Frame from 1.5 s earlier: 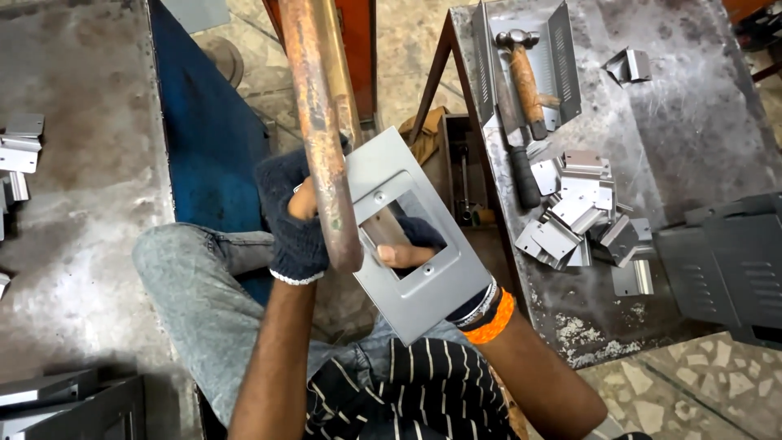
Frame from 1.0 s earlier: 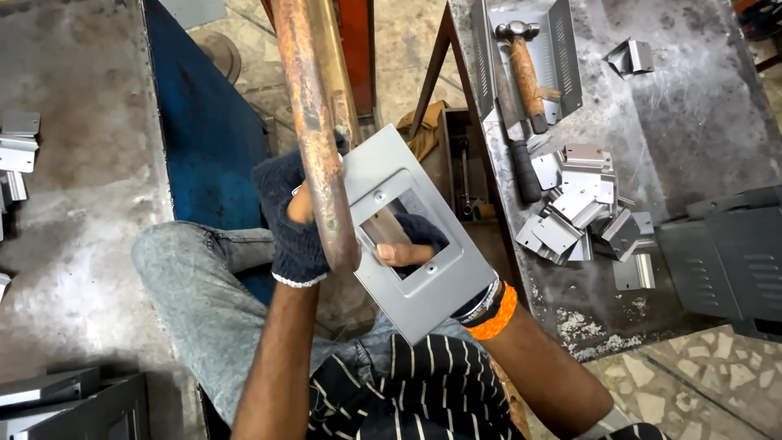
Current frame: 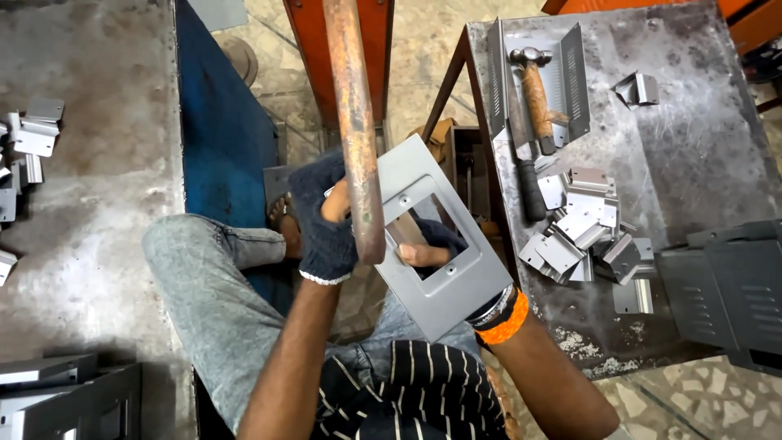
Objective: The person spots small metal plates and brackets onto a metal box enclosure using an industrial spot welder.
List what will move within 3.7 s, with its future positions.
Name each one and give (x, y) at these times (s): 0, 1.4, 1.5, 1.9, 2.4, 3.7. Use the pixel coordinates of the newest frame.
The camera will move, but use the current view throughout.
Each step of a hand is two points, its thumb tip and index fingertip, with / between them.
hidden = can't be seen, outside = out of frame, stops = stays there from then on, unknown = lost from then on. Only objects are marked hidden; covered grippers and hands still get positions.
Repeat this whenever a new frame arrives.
grey metal box enclosure with window: (430, 237) (359, 210) (368, 202) (362, 194) (364, 192) (448, 246)
left hand: (375, 193)/(372, 180) (266, 192)/(268, 183) (300, 234)/(251, 180) (358, 263)/(362, 241) (381, 263)/(370, 228) (283, 260)/(284, 216)
right hand: (405, 252)/(394, 244) (433, 225)/(432, 197) (436, 213)/(425, 193) (428, 194)/(410, 180) (398, 211)/(403, 185) (521, 235)/(506, 220)

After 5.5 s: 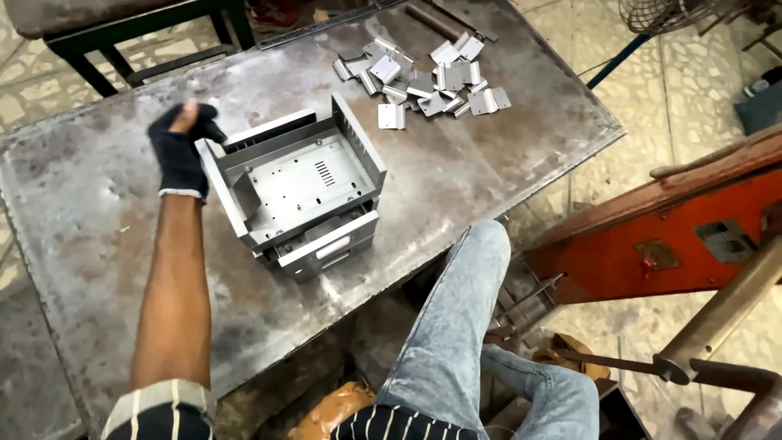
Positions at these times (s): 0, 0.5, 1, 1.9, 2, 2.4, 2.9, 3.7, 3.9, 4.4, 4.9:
left hand: (190, 102)/(208, 115) (479, 266)/(477, 264) outside outside outside outside outside outside (698, 380)/(682, 411) outside/(773, 380) (730, 345)/(706, 349)

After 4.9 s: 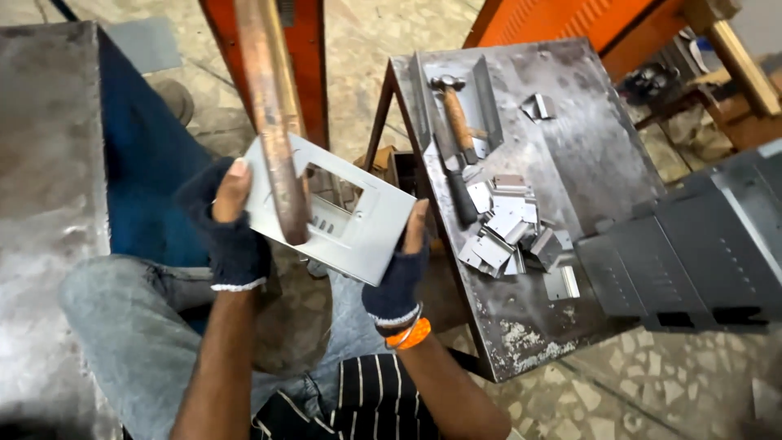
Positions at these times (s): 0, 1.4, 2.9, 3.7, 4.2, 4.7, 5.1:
grey metal box enclosure with window: (330, 210) (307, 210) (326, 214) (345, 234) (349, 230) (350, 226) (356, 232)
small metal bracket: hidden (438, 183) (326, 205) (331, 226) (330, 227) (331, 226) (346, 229)
left hand: (237, 167)/(248, 180) (240, 153)/(253, 159) (249, 146)/(267, 165) (292, 197)/(295, 189) (296, 190)/(296, 182) (304, 179)/(295, 178) (301, 177)/(299, 182)
right hand: (428, 210)/(383, 203) (438, 193)/(436, 188) (347, 217)/(334, 200) (330, 239)/(319, 227) (328, 247)/(322, 232) (346, 236)/(336, 225) (380, 217)/(368, 211)

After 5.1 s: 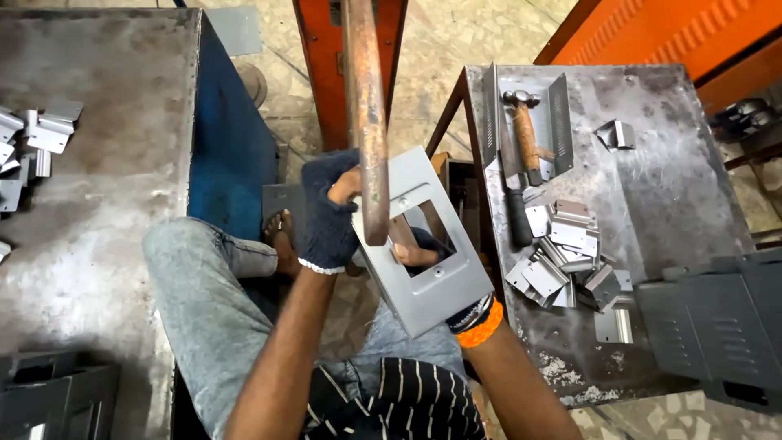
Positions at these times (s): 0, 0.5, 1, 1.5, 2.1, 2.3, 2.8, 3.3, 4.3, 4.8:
grey metal box enclosure with window: (419, 242) (422, 241) (425, 245) (416, 228) (419, 232) (414, 235) (362, 214) (369, 204) (371, 218) (396, 212)
left hand: (378, 182)/(374, 185) (367, 171)/(370, 184) (364, 183)/(369, 180) (354, 169)/(361, 170) (347, 169)/(343, 187) (338, 169)/(349, 179) (376, 284)/(382, 234) (383, 272)/(372, 233) (362, 282)/(355, 265) (387, 273)/(370, 238)
right hand: (437, 225)/(426, 217) (457, 224)/(443, 217) (461, 223)/(438, 214) (474, 229)/(446, 217) (465, 246)/(445, 229) (462, 241)/(447, 223) (426, 191)/(396, 186) (433, 188)/(409, 189) (432, 208)/(397, 205) (460, 194)/(441, 199)

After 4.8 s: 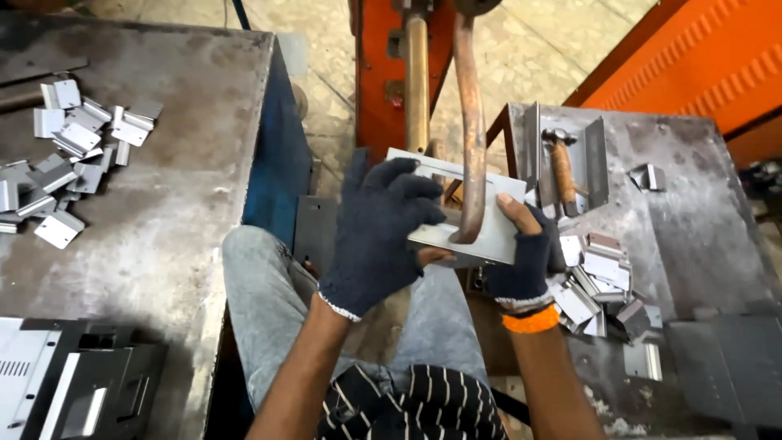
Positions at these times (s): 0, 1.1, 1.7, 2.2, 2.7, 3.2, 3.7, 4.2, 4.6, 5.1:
grey metal box enclosure with window: (455, 208) (499, 261) (281, 311) (80, 358) (98, 369) hidden hidden hidden hidden hidden
grey metal box enclosure with window: outside outside outside outside outside outside outside outside outside (548, 381)
left hand: (447, 257)/(438, 222) (404, 219)/(408, 209) (97, 357)/(132, 364) (78, 427)/(78, 434) (133, 416)/(117, 423) (342, 286)/(339, 280) (746, 362)/(721, 359) (748, 292)/(730, 298) (709, 178)/(736, 200) (413, 268)/(441, 261)
right hand: (510, 200)/(491, 205) (559, 289)/(537, 266) (302, 300)/(302, 291) (128, 355)/(120, 329) (153, 354)/(147, 335) (375, 291)/(378, 283) outside outside outside (608, 317)/(576, 321)

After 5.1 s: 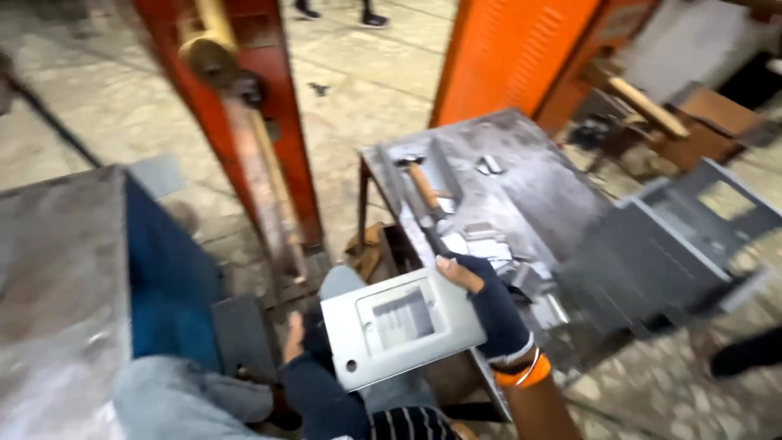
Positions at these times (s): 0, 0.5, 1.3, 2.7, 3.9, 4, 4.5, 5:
grey metal box enclosure with window: (403, 328) (290, 279) (324, 250) (313, 277) (336, 280) stops
left hand: (295, 301)/(320, 285) (208, 220)/(231, 231) (277, 211)/(288, 210) (256, 229)/(267, 241) (286, 256)/(288, 254) (283, 254)/(287, 253) (283, 264)/(286, 261) (283, 248)/(287, 255)
right hand: (443, 261)/(430, 277) (362, 264)/(345, 260) (460, 226)/(473, 213) (335, 278)/(328, 284) (317, 291)/(310, 291) (317, 294)/(313, 286) (321, 297)/(319, 294) (326, 295)/(320, 288)

